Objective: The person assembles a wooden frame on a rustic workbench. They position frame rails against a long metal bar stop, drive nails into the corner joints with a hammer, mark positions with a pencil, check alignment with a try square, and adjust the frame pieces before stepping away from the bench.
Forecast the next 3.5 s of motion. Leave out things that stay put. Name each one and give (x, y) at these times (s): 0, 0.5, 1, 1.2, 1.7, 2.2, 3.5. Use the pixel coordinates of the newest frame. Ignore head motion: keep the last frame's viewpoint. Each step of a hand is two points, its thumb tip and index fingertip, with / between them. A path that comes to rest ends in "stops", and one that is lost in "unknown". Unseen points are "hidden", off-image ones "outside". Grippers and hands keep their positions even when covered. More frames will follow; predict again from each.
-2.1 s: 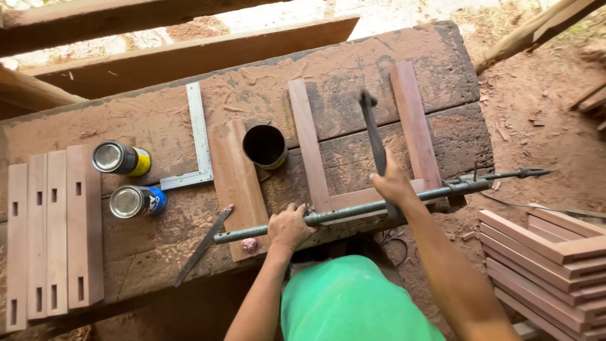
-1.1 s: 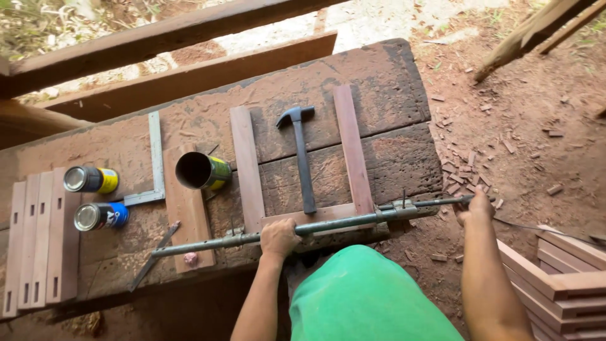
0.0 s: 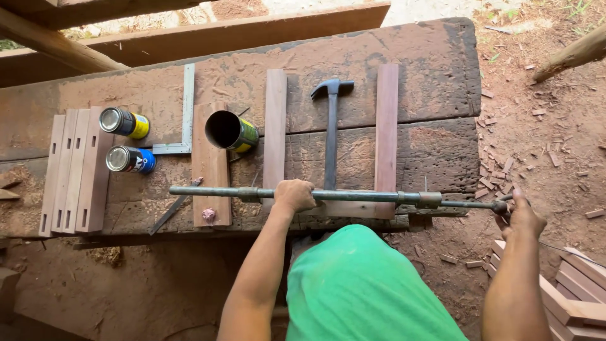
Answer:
claw hammer: (331, 131) (331, 131) (331, 131) (331, 131) (331, 131) (331, 131) (318, 114)
long metal bar clamp: (341, 195) (347, 195) (354, 196) (335, 196) (345, 194) (342, 193) (340, 184)
left hand: (314, 199)/(306, 197) (321, 194)/(318, 191) (318, 190)/(317, 193) (311, 190)/(308, 195) (308, 203)/(309, 178) (310, 206)/(309, 190) (317, 165)/(312, 163)

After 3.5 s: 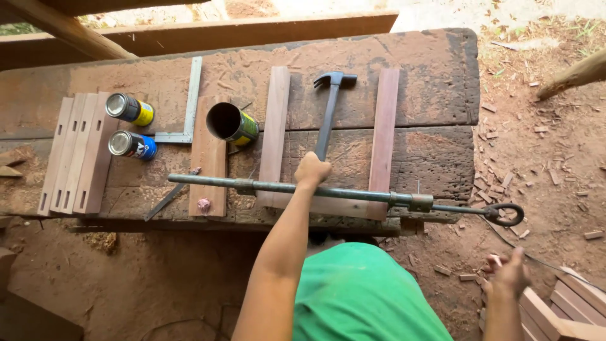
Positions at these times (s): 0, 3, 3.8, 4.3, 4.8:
claw hammer: (328, 116) (403, 313) (336, 238) (340, 234) (340, 233)
left hand: (323, 166)/(318, 164) (246, 106)/(248, 108) (252, 199)/(258, 194) (249, 201)/(252, 194) (179, 126)/(176, 117)
right hand: (523, 251)/(510, 257) (377, 322)/(377, 333) (329, 271)/(342, 245) (333, 261)/(347, 237) (330, 262)/(343, 240)

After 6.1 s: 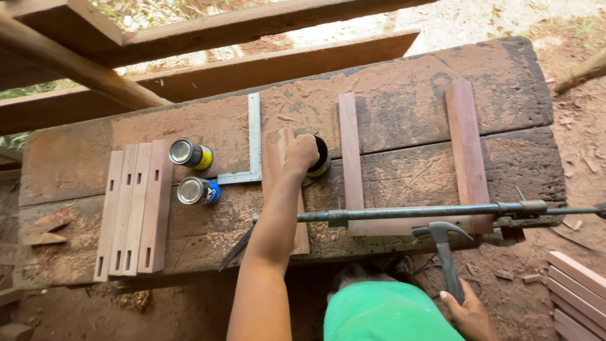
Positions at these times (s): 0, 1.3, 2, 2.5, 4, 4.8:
claw hammer: (448, 265) (447, 266) (446, 274) (447, 275) (390, 253) (393, 255)
long metal bar clamp: (431, 211) (431, 211) (431, 211) (431, 211) (431, 211) (409, 207)
small nail: hidden (354, 251) (343, 230) (343, 228) (348, 223) (349, 224)
left hand: (310, 149)/(311, 150) (357, 256)/(358, 250) (348, 230)/(347, 227) (347, 229)/(346, 226) (352, 230)/(351, 225) (340, 234)/(322, 201)
right hand: (445, 295)/(445, 285) (447, 293)/(447, 277) (445, 311)/(451, 270) (446, 310)/(454, 270) (402, 281)/(401, 266) (397, 282)/(400, 271)

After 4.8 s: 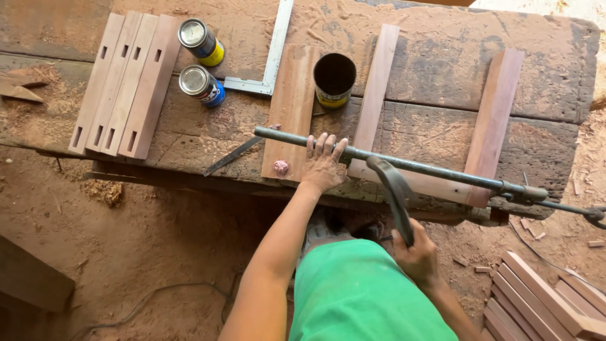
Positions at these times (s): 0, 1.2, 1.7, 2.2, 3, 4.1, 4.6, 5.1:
claw hammer: (400, 207) (417, 215) (412, 214) (416, 214) (393, 207) (491, 256) (403, 205) (386, 207)
left hand: (348, 179)/(343, 139) (339, 167)/(340, 141) (339, 167)/(341, 141) (345, 173)/(342, 140) (342, 168)/(342, 139) (345, 173)/(343, 139) (345, 169)/(343, 137) (346, 165)/(342, 139)
right hand: (395, 232)/(401, 223) (405, 236)/(413, 225) (402, 235)/(411, 229) (398, 234)/(412, 228) (397, 228)/(402, 225) (429, 245)/(450, 238) (393, 230)/(403, 227) (389, 231)/(395, 223)

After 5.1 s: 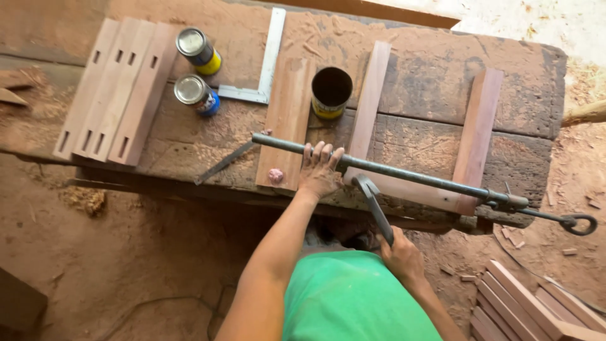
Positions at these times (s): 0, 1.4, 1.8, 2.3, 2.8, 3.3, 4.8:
claw hammer: (379, 214) (415, 230) (410, 227) (431, 240) (486, 272) (509, 282) (549, 253)
long metal bar clamp: (419, 177) (430, 172) stops
small nail: hidden hidden hidden (408, 139) (453, 197) (467, 192) hidden
left hand: (340, 173)/(337, 148) (350, 82)/(343, 83) (349, 78)/(343, 82) (409, 131)/(411, 126) (451, 200)/(449, 196) (470, 195)/(468, 191) (461, 198)/(469, 187)
right hand: (382, 237)/(388, 229) (401, 247)/(404, 250) (398, 247)/(400, 248) (427, 264)/(425, 263) (481, 299)/(479, 295) (506, 310)/(503, 304) (537, 288)/(540, 273)

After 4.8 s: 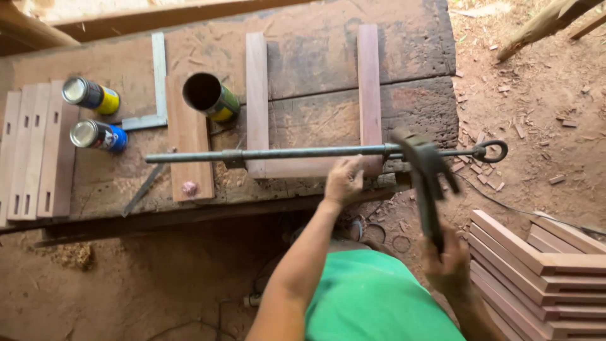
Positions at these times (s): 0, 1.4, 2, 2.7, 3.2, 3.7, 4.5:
claw hammer: (429, 204) (529, 311) (524, 297) (412, 211) (456, 240) (537, 283) (529, 281)
long metal bar clamp: (324, 152) (320, 160) (317, 158) (316, 156) (313, 155) stops
left hand: (361, 171)/(363, 158) (333, 182)/(328, 152) (332, 180)/(328, 152) stops
right hand: (424, 241)/(427, 226) (464, 287)/(463, 265) (455, 279)/(449, 258) (415, 240)/(412, 235) (426, 256)/(429, 251) (465, 285)/(462, 262) (457, 270)/(458, 244)

